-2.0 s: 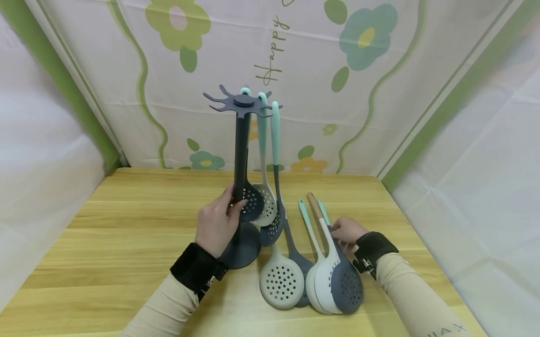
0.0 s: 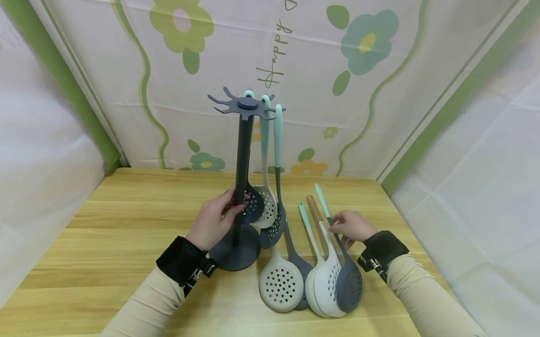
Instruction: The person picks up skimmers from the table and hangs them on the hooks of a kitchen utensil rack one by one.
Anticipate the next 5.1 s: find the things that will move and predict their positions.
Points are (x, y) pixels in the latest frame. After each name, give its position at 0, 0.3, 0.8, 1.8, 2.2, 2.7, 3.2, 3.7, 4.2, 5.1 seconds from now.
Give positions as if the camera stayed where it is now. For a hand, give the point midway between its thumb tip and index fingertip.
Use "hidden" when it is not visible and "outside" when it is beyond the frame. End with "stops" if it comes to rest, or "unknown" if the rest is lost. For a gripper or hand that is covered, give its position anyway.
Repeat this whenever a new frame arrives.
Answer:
dark gray skimmer with mint handle: (344, 255) (345, 254) (346, 251) (347, 246) (348, 244) (348, 243) (348, 242) (348, 239) (347, 237) (345, 235)
right hand: (331, 228) (331, 227) (332, 225) (333, 219) (333, 216) (332, 216) (331, 215) stops

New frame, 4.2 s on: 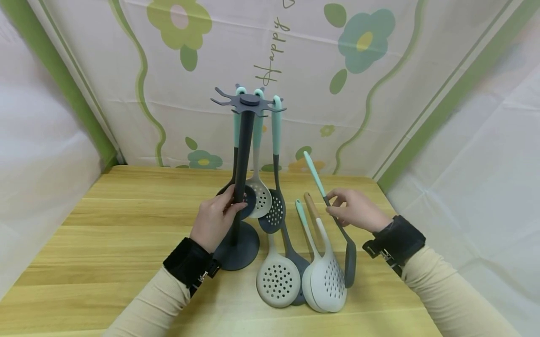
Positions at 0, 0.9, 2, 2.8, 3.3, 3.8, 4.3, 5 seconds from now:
dark gray skimmer with mint handle: (343, 231) (341, 229) (337, 222) (334, 217) (330, 213) (329, 208) (328, 204) (324, 197)
right hand: (328, 207) (325, 207) (325, 203) (326, 198) (325, 195) (325, 190) (325, 187) (320, 178)

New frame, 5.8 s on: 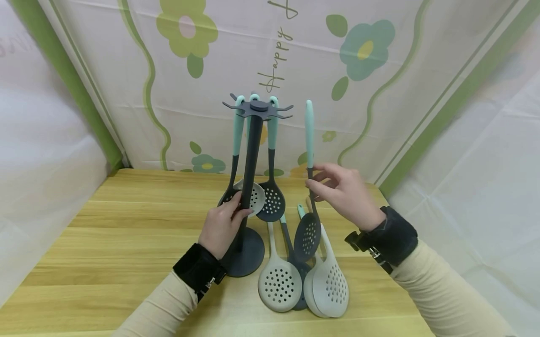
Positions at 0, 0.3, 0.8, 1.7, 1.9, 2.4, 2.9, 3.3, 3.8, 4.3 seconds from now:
dark gray skimmer with mint handle: (313, 198) (309, 196) (307, 194) (302, 194) (302, 194) (297, 196) (285, 196) (284, 192) (292, 190) (287, 187)
right hand: (308, 177) (304, 176) (302, 174) (298, 176) (298, 176) (292, 178) (282, 178) stops

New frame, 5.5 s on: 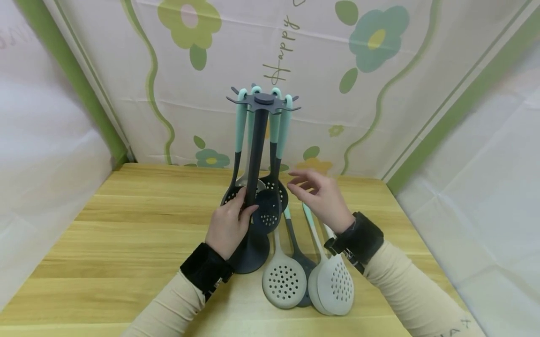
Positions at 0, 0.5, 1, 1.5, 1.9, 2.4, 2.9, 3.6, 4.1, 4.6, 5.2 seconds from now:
right hand: (289, 182) (298, 205) (315, 213) (324, 221) (328, 226) (332, 230) (329, 233) (326, 236) stops

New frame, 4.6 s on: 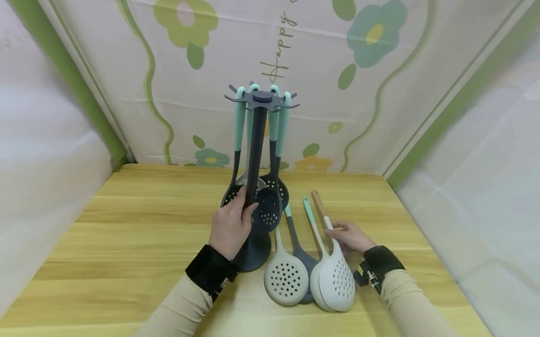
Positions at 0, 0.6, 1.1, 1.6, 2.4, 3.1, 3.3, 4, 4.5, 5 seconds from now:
white skimmer with wooden handle: (337, 248) (337, 248) (337, 249) (337, 248) (338, 249) (338, 247) (339, 247) (342, 241) stops
right hand: (327, 233) (327, 234) (328, 235) (329, 237) (331, 237) (330, 236) (331, 234) (333, 227) stops

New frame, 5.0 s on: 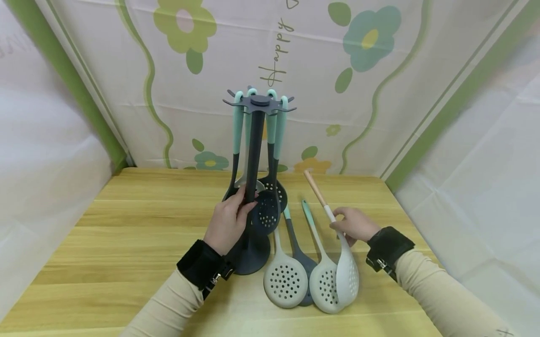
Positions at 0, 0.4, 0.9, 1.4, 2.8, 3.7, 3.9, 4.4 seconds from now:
white skimmer with wooden handle: (343, 240) (342, 237) (343, 235) (342, 232) (339, 222) (337, 218) stops
right hand: (332, 224) (331, 221) (330, 220) (330, 216) (328, 207) stops

